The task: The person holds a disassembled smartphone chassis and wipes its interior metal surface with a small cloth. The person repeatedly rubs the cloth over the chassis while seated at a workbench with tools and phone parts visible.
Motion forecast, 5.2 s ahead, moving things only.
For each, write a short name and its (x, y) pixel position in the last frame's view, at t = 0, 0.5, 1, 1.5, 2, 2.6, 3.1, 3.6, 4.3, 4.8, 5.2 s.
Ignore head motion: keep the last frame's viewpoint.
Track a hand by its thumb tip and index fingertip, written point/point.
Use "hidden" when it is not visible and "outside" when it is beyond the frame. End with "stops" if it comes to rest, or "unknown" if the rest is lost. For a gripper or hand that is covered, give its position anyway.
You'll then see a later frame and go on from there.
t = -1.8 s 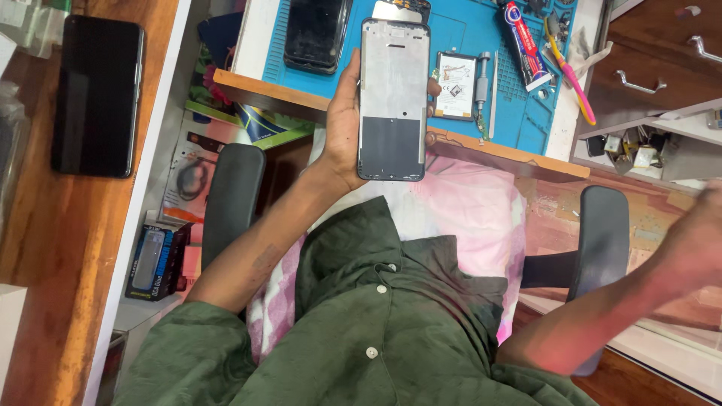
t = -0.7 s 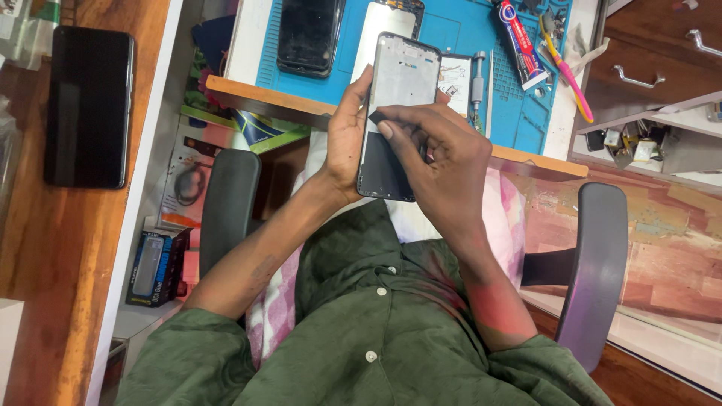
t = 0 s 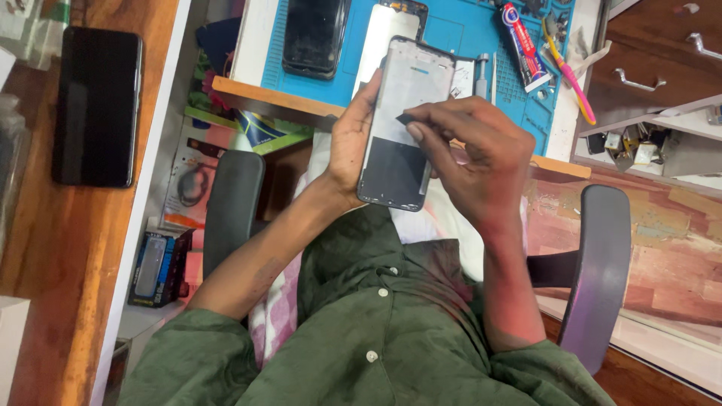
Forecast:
silver and black smartphone chassis: (407, 124) (407, 125) (408, 127) (398, 125) (396, 131) (391, 125) stops
small black cleaning piece: (404, 118) (385, 104) (388, 103) hidden hidden hidden hidden hidden hidden hidden hidden
left hand: (371, 79)/(428, 87) (372, 78)/(419, 90) (375, 76)/(416, 92) (366, 78)/(426, 94) (362, 84)/(419, 94) (358, 76)/(413, 82) (367, 77)/(423, 81) (365, 77)/(425, 80) (364, 75)/(423, 77) (363, 76)/(422, 78) (359, 76)/(414, 75)
right hand: (406, 129)/(407, 110) (393, 116)/(399, 95) (394, 116)/(400, 95) (379, 143)/(378, 124) (382, 197)/(377, 179) (374, 192)/(372, 174) (386, 188)/(381, 169) (380, 186)/(377, 167) (384, 193)/(375, 178) (379, 183)/(374, 167) (384, 192)/(374, 178)

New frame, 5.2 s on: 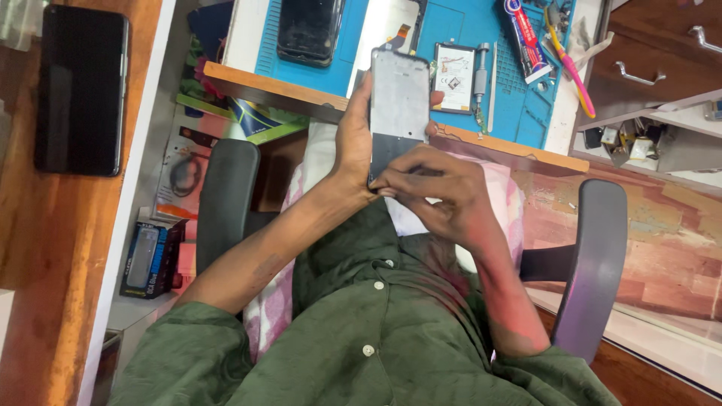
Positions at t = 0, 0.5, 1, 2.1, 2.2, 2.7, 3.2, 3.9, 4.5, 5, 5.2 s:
silver and black smartphone chassis: (399, 121) (404, 120) (401, 121) (407, 135) (406, 136) (412, 133) (423, 155) (475, 115) (478, 132) stops
small black cleaning piece: hidden hidden hidden hidden hidden hidden hidden (527, 104) (430, 87) (427, 90) (422, 91)
left hand: (362, 70)/(419, 70) (367, 69)/(426, 72) (369, 71)/(428, 75) (378, 91)/(434, 101) (380, 90)/(434, 101) (387, 82)/(443, 95) (415, 99)/(446, 84) (467, 169)/(438, 72) (459, 178)/(443, 89) (454, 179)/(442, 80) (455, 176)/(446, 94)
right hand: (386, 189)/(377, 175) (389, 196)/(383, 179) (384, 191)/(377, 177) (405, 183)/(388, 177) (405, 180)/(390, 176) (404, 181)/(387, 173) (466, 137)/(462, 125) (532, 109)/(541, 98) (440, 93)/(450, 74) (437, 97)/(445, 83) (433, 99)/(441, 83)

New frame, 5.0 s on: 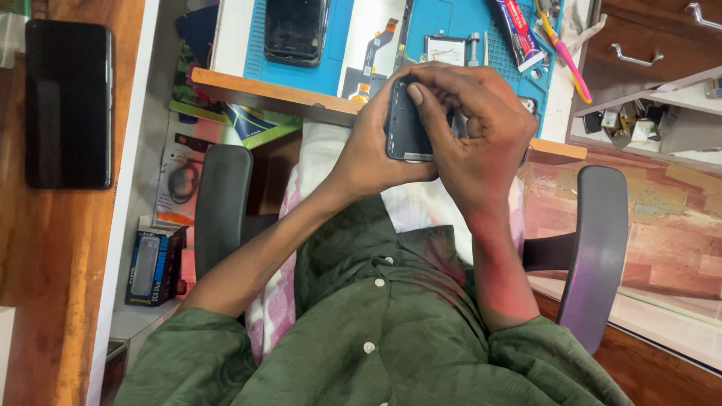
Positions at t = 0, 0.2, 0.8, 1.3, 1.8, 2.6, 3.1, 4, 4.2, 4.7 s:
silver and black smartphone chassis: (460, 122) (460, 122) (457, 134) (459, 133) (459, 134) (460, 136) (454, 138) stops
left hand: (442, 170)/(426, 70) (444, 167)/(430, 84) (441, 176)/(431, 94) (441, 176)/(429, 86) (441, 179)/(434, 91) (442, 179)/(436, 93) (437, 176)/(428, 96) stops
right hand: (418, 87)/(425, 72) (415, 89)/(422, 72) (408, 110)/(411, 87) (415, 100)/(421, 77) (414, 99)/(421, 79) (415, 102)/(422, 82) (411, 116)/(413, 98) (414, 115)/(415, 99) (416, 108)/(422, 89) (410, 121)/(410, 103)

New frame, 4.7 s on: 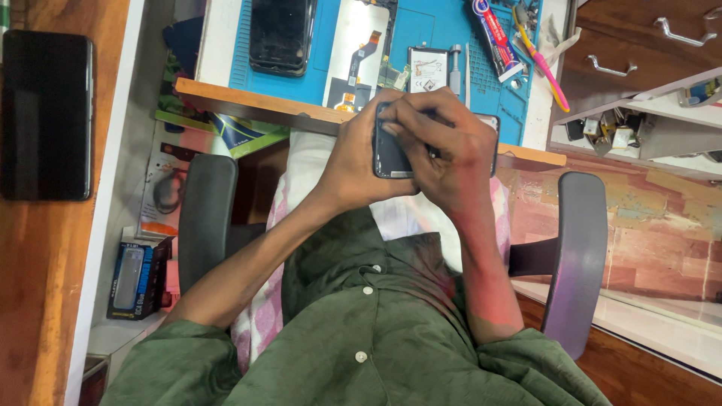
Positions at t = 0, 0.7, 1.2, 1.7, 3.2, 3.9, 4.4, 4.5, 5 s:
silver and black smartphone chassis: (437, 141) (443, 143) (441, 144) (440, 145) (457, 144) (461, 148) (454, 149) (452, 149) (442, 138)
left hand: (423, 181)/(409, 100) (428, 180)/(418, 108) (432, 179)/(417, 108) (429, 177)/(419, 112) (436, 195)/(442, 105) (435, 203)/(437, 112) (435, 200)/(436, 114) (432, 197)/(432, 109) (428, 183)/(417, 72)
right hand: (394, 125)/(393, 108) (404, 123)/(406, 103) (412, 131)/(405, 112) (405, 123)/(405, 104) (574, 122)/(582, 115) outside/(714, 187) (518, 108)/(527, 80) (448, 123)/(460, 99) (401, 145)/(403, 124)

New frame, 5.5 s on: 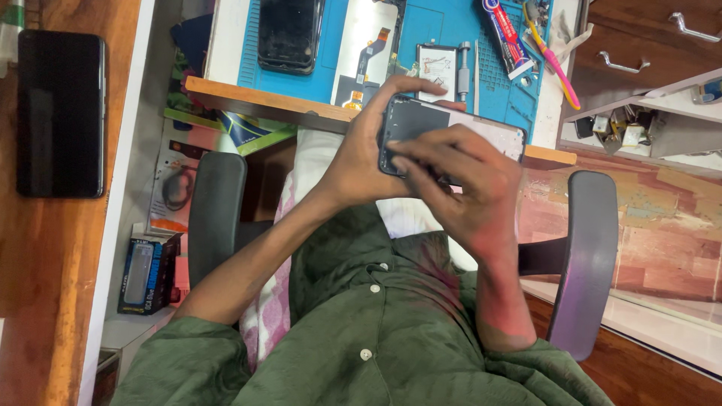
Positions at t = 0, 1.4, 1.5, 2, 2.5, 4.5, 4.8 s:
silver and black smartphone chassis: (452, 143) (448, 151) (450, 150) (450, 152) (448, 151) (460, 157) (454, 155)
left hand: (437, 190)/(428, 92) (430, 193)/(425, 115) (433, 191)/(423, 115) (433, 190)/(423, 115) (434, 189)/(422, 113) (436, 211)/(426, 121) (441, 205)/(432, 119)
right hand: (403, 163)/(403, 143) (407, 175)/(398, 155) (407, 168)/(400, 149) (404, 170)/(401, 151) (401, 171)/(399, 151) outside (637, 163)/(647, 147)

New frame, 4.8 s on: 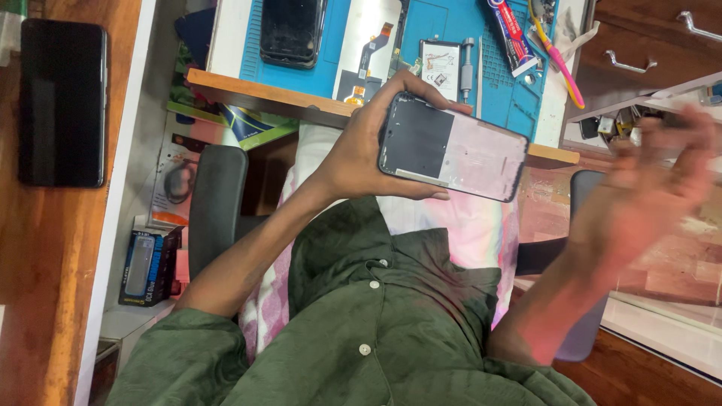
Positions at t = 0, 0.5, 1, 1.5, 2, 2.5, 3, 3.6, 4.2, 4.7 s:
silver and black smartphone chassis: (453, 147) (435, 162) (437, 149) (456, 151) (450, 152) (451, 156) (452, 155) (447, 165) (445, 163) (444, 157)
left hand: (440, 198)/(432, 110) (428, 186)/(441, 80) (404, 164)/(432, 47) (424, 199)/(429, 78) (424, 199)/(422, 98) (423, 191)/(417, 104) (430, 200)/(411, 105) (423, 212)/(444, 136) (419, 199)/(415, 136) (422, 199)/(418, 134)
right hand: (640, 155)/(651, 139) (453, 146)/(441, 120) (626, 120)/(624, 120) outside/(704, 194) (457, 165)/(435, 132) (411, 168)/(411, 139) (411, 167)/(412, 143) (405, 185)/(395, 167) (396, 188)/(390, 168) (402, 166)/(404, 147)

